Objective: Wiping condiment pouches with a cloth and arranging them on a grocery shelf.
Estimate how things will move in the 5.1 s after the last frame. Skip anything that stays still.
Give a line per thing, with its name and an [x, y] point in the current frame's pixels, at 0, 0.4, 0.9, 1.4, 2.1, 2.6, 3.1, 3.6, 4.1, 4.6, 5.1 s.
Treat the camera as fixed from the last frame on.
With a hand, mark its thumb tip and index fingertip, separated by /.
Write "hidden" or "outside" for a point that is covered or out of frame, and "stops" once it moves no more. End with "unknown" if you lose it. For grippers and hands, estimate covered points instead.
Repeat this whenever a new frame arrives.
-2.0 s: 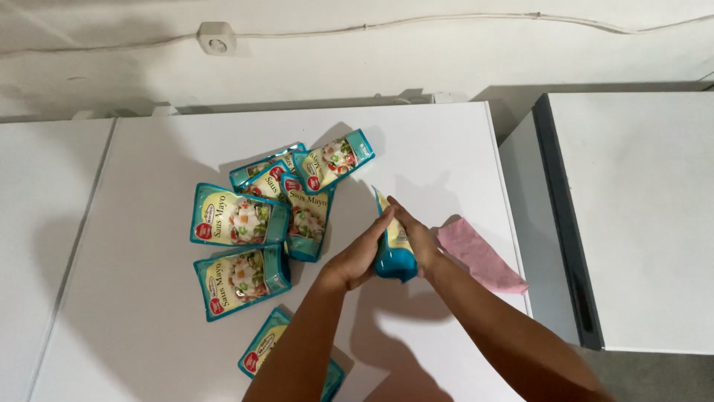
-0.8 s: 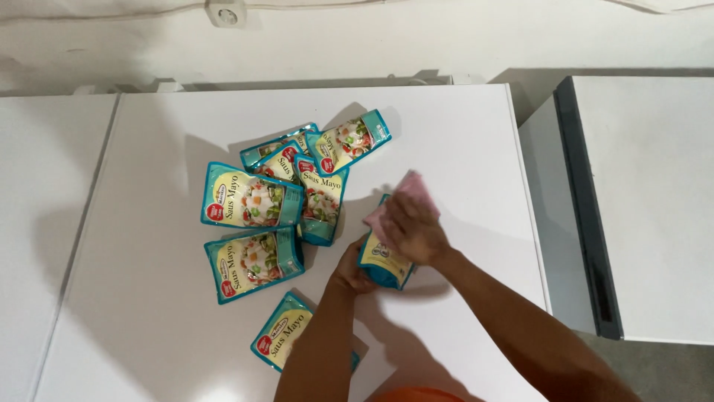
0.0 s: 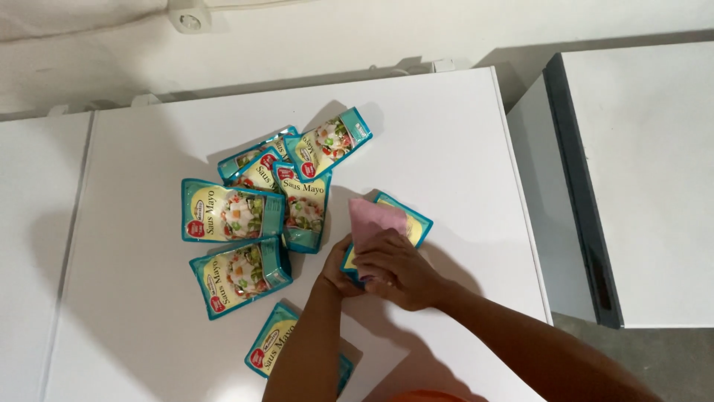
teal Saus Mayo pouch: [390, 232] [384, 243] [374, 238] [391, 236] [390, 247] [365, 251] [369, 250] [326, 209] [340, 211] [332, 218] [336, 222]
pink cloth: [377, 227] [390, 214] [403, 210] [422, 207] [401, 228] [368, 241] [377, 253] [422, 184] stops
left hand: [356, 229]/[379, 232] [357, 224]/[378, 225] [357, 219]/[383, 223] [380, 233]/[395, 222] [369, 218]/[399, 209] [356, 216]/[401, 214] [392, 224]/[395, 223] [279, 184]/[329, 153] [304, 170]/[362, 145] [321, 187]/[369, 174] [318, 186]/[364, 170]
right hand: [369, 282]/[358, 251] [364, 274]/[369, 226] [386, 243]/[386, 214] [402, 229]/[415, 213] [431, 201]/[421, 205] [376, 227]/[391, 194] [394, 233]/[393, 209] [384, 220]/[372, 249] [395, 221]/[375, 220] [394, 208]/[385, 212] [391, 212]/[389, 214]

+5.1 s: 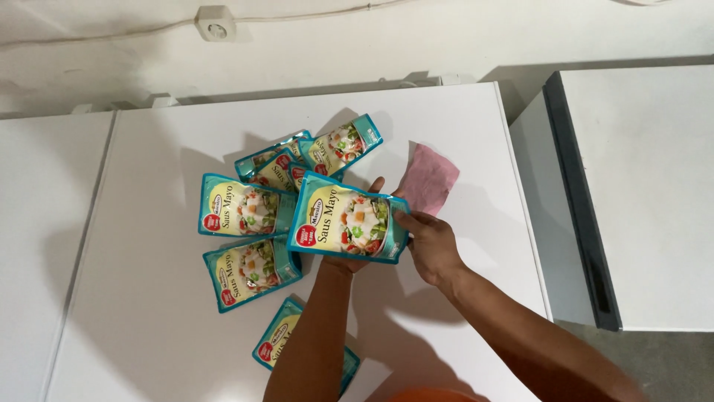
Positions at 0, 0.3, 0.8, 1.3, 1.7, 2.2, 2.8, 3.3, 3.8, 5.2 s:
teal Saus Mayo pouch: [347, 220] [344, 214] [354, 217] [348, 211] [357, 211] [389, 227] [422, 218] [431, 195] [422, 194] [422, 186]
left hand: [332, 185]/[377, 171] [331, 185]/[376, 172] [331, 185]/[373, 170] [335, 185]/[385, 171] [340, 186]/[399, 178] [359, 190]/[379, 185] [406, 256]/[396, 207] [397, 212]/[400, 184] [410, 220]/[401, 170] [393, 223]/[380, 187]
right hand: [401, 212]/[398, 216] [414, 218]/[408, 197] [407, 226]/[407, 213] [391, 245]/[394, 217] [403, 248]/[390, 235] [439, 213]/[435, 183] [431, 203]/[411, 205] [443, 181]/[422, 182] [438, 179]/[412, 182] [435, 168]/[419, 167]

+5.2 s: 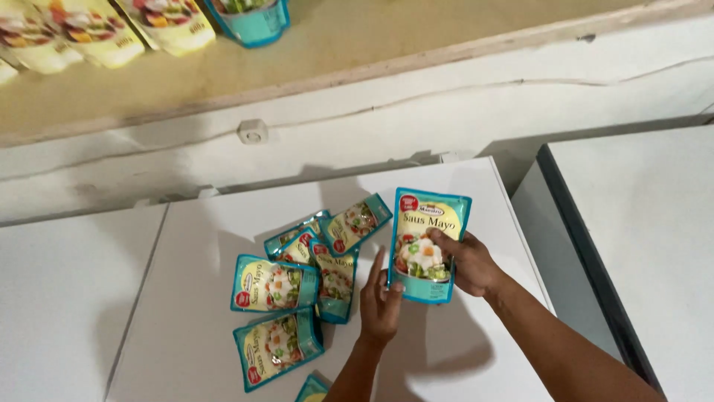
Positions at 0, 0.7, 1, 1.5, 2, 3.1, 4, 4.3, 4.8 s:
teal Saus Mayo pouch: [427, 245] [382, 113] [342, 14] outside outside outside outside stops
left hand: [403, 281]/[390, 248] [401, 176]/[380, 128] [380, 113]/[359, 64] [351, 47]/[328, 4] [331, 67]/[306, 50] [333, 80]/[314, 64] [329, 79]/[322, 73] [332, 93]/[328, 82] [378, 244]/[366, 220]
right hand: [437, 228]/[425, 228] [432, 54]/[395, 89] outside outside [335, 39]/[344, 20] outside [340, 68]/[371, 17] [364, 144]/[362, 101] [408, 281]/[415, 238]

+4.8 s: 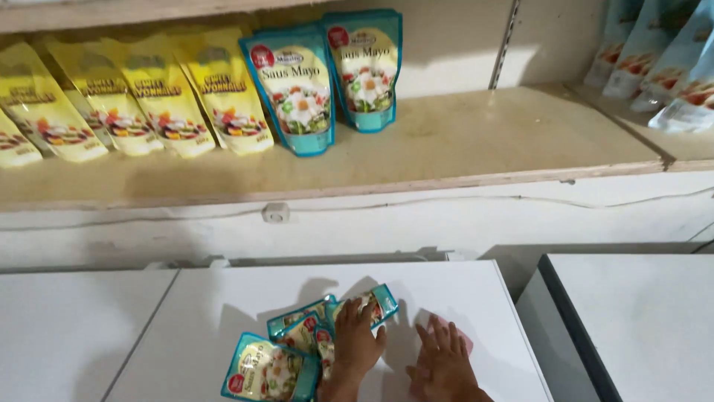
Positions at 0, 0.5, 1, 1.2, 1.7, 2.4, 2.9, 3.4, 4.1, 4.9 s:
pink cloth: [448, 341] [445, 325] [446, 331] [449, 331] [438, 321] [440, 381] [450, 388] [461, 395] outside outside
teal Saus Mayo pouch: [368, 308] [369, 294] [380, 308] [379, 305] [402, 365] outside outside outside outside outside
left hand: [382, 327]/[372, 301] [361, 324]/[358, 307] [385, 354]/[381, 336] [385, 349]/[373, 336] [400, 387]/[384, 370] outside/[409, 374] outside/[387, 389] outside [382, 392]/[414, 401] outside
right hand: [409, 371]/[417, 324] [411, 365]/[422, 326] [416, 377]/[431, 332] [416, 374]/[434, 336] [450, 356]/[442, 333] [435, 380]/[416, 371] outside outside outside outside

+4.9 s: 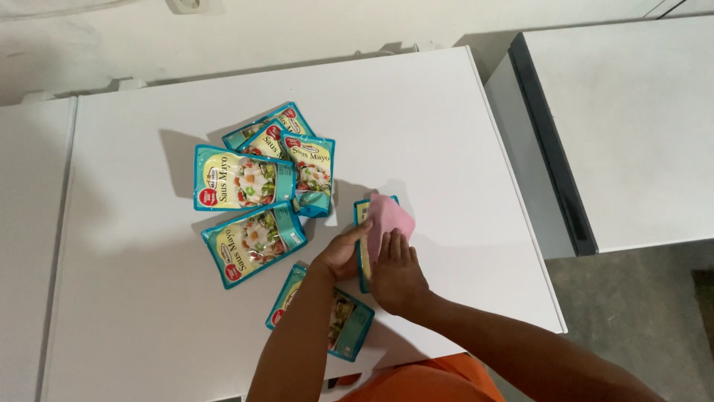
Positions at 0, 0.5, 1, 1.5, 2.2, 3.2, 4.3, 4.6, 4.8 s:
pink cloth: [388, 223] [367, 184] [422, 209] [446, 249] stops
teal Saus Mayo pouch: [370, 243] [379, 219] [384, 188] [382, 189] [381, 199] [352, 197] [385, 202] [388, 210] [380, 211]
left hand: [368, 218]/[382, 219] [395, 205]/[382, 180] [399, 201]/[373, 168] [393, 197]/[375, 165] [371, 184]/[367, 181] [320, 179]/[378, 183] [361, 207]/[377, 193] [364, 222]/[382, 208] [363, 212]/[385, 200]
right hand: [373, 267]/[388, 235] [412, 206]/[373, 190] [426, 203]/[424, 173] [400, 204]/[384, 190] [396, 192]/[394, 186] [369, 229]/[358, 219] [422, 153]/[431, 133] [375, 197]/[363, 162] [407, 147]/[418, 130]

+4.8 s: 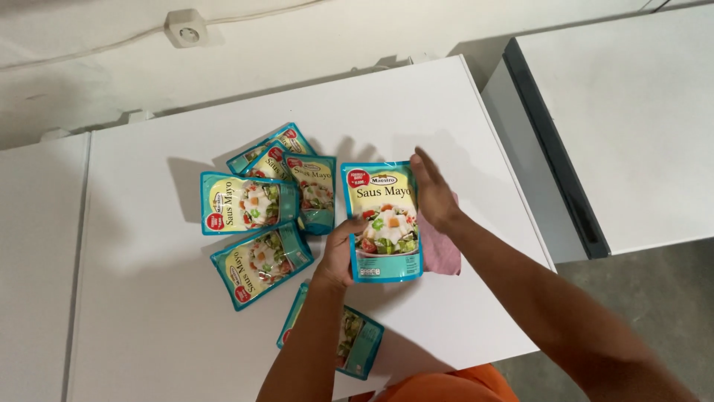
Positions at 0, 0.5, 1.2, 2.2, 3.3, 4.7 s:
teal Saus Mayo pouch: [383, 221] [396, 209] [422, 235] [435, 31] outside outside
left hand: [366, 222]/[387, 210] [421, 205]/[390, 162] [400, 174]/[393, 183] outside outside outside
right hand: [406, 159]/[418, 142] [427, 165]/[378, 184] [432, 190]/[393, 215] [407, 106]/[401, 76] outside outside

